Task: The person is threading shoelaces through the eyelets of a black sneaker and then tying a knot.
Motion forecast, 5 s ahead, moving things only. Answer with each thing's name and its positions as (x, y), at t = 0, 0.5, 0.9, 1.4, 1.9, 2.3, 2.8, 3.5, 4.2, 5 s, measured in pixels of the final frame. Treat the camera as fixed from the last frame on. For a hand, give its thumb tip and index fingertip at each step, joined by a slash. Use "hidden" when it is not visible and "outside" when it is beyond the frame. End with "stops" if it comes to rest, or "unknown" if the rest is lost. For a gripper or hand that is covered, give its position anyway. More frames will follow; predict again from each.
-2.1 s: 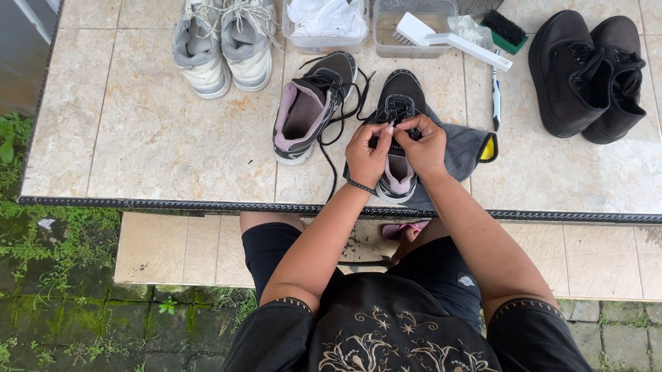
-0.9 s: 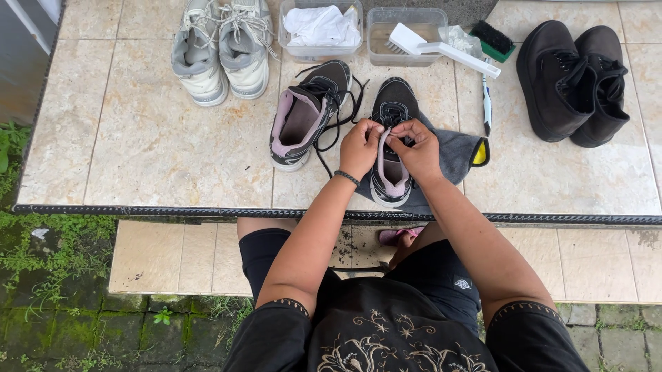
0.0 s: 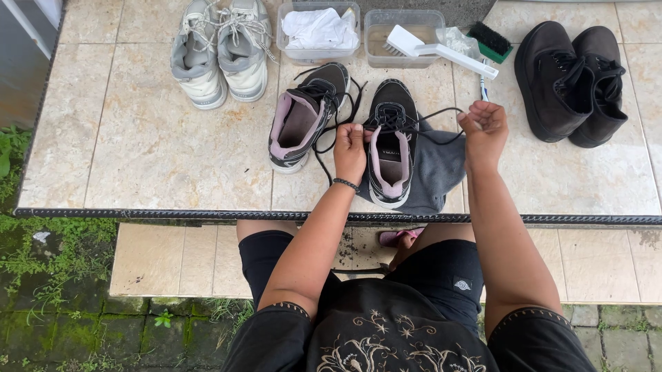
black shoelace: (409, 124) (397, 123) (391, 120) (387, 120) (388, 121) (385, 121) (386, 122) (384, 124) (389, 122) (384, 123)
left hand: (357, 125)/(363, 131) (378, 130)/(375, 124) (372, 129)/(369, 131) (358, 125)/(358, 129) (358, 126)/(356, 128) (341, 131)/(341, 135) (371, 133)/(370, 133) (346, 143)/(342, 147) (369, 134)/(372, 119) (341, 147)/(342, 143)
right hand: (459, 113)/(477, 104) (415, 137)/(418, 128) (400, 141)/(407, 130) (399, 142)/(406, 133) (404, 142)/(407, 129) stops

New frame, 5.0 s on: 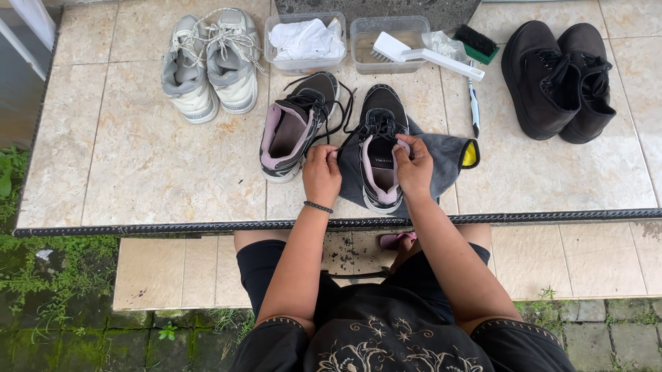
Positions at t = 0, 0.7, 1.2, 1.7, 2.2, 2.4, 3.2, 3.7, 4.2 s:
left hand: (334, 153)/(334, 149) (343, 145)/(344, 143) (362, 138)/(358, 113) (345, 141)/(344, 143) (371, 140)/(371, 133) (364, 139)/(365, 138) (359, 139)/(361, 140) stops

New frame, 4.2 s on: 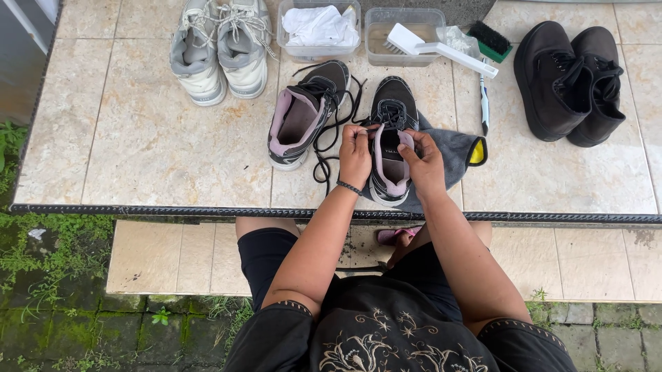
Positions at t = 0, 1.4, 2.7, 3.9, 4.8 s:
black shoelace: (383, 121) (382, 116) (388, 111) (425, 117) (409, 124)
left hand: (364, 129)/(369, 133) (382, 123)/(377, 113) (395, 131)/(385, 120) (401, 128)/(397, 113) (373, 129)/(381, 130)
right hand: (398, 146)/(404, 133) (391, 135)/(394, 128) (389, 119)/(391, 114) (451, 104)/(435, 103) (447, 120)/(434, 121)

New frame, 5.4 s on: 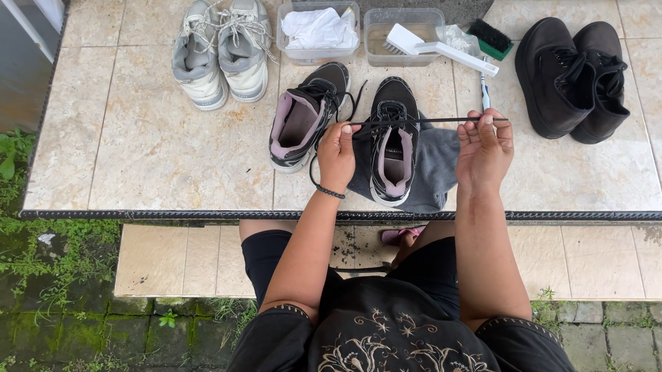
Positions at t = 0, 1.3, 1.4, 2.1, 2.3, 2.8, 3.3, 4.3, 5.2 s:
black shoelace: (409, 121) (385, 124) (386, 125) (390, 120) stops
left hand: (345, 125)/(357, 126) (367, 138)/(366, 121) (376, 141)/(371, 117) (399, 129)/(401, 123) (394, 128)/(396, 126) (400, 134)/(399, 132) (400, 135)/(396, 138) stops
right hand: (490, 116)/(487, 113) (386, 130)/(390, 128) (378, 137)/(382, 134) (399, 134)/(404, 128) (410, 134)/(410, 131) (415, 134)/(412, 130) (414, 134)/(410, 130) (406, 138)/(410, 135) (410, 136)/(414, 130)

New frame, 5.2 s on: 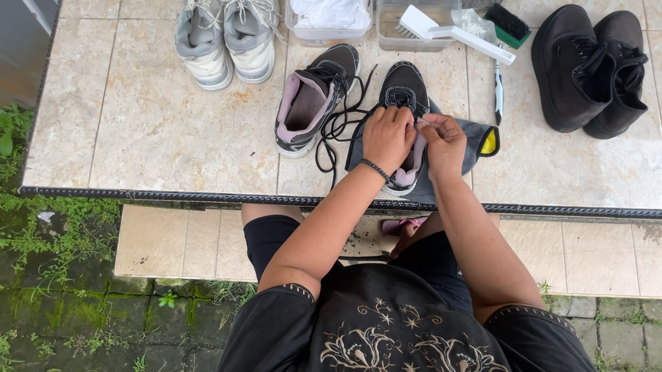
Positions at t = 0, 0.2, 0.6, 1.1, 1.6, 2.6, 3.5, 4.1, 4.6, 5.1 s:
black shoelace: (403, 106) (405, 106) (403, 105) (404, 106) (423, 111) (425, 114) (418, 116) (435, 115) (423, 113) (436, 115)
left hand: (412, 125)/(407, 125) (414, 125)/(412, 121) (414, 124)/(411, 118) (415, 122)/(416, 114) (420, 133)/(415, 117) (413, 134)/(410, 118) (415, 132)/(404, 111) (415, 131)/(404, 112) (413, 136)/(405, 119) (416, 134)/(402, 119)
right hand: (421, 123)/(425, 117) (422, 123)/(427, 116) (419, 122)/(420, 116) (417, 120)/(416, 116) (449, 110)/(446, 110) (424, 114)/(421, 112) (413, 125)/(412, 118) (466, 112)/(464, 113) (414, 115)/(421, 108) (438, 108)/(445, 108)

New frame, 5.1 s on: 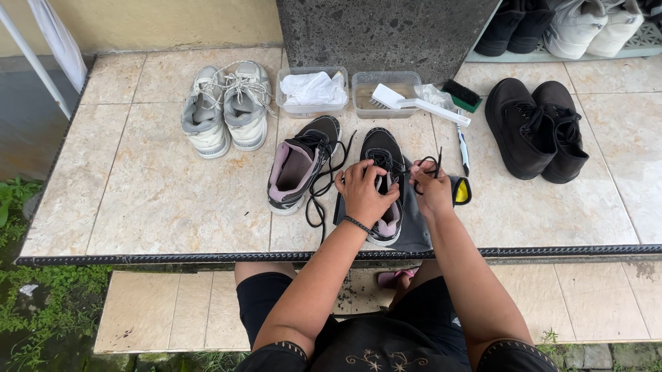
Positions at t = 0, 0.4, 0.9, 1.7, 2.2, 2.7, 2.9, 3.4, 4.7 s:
black shoelace: (411, 170) (405, 171) (407, 171) (404, 176) (407, 179) (401, 179) (403, 179) (404, 185) (404, 188)
left hand: (394, 188)/(381, 175) (389, 187)/(375, 171) (374, 187)/(372, 176) (375, 185)/(374, 178) (388, 192)/(387, 183) (383, 175)/(379, 183) (389, 175)/(384, 172) (379, 198)/(392, 192) (374, 190)/(386, 190)
right hand: (412, 165)/(418, 164) (397, 177)/(401, 168) (399, 171)/(397, 170) (400, 186)/(409, 175) (398, 186)/(409, 176) (393, 191)/(396, 172) (394, 182)/(397, 176) (412, 195)/(415, 186) (425, 186)/(421, 198)

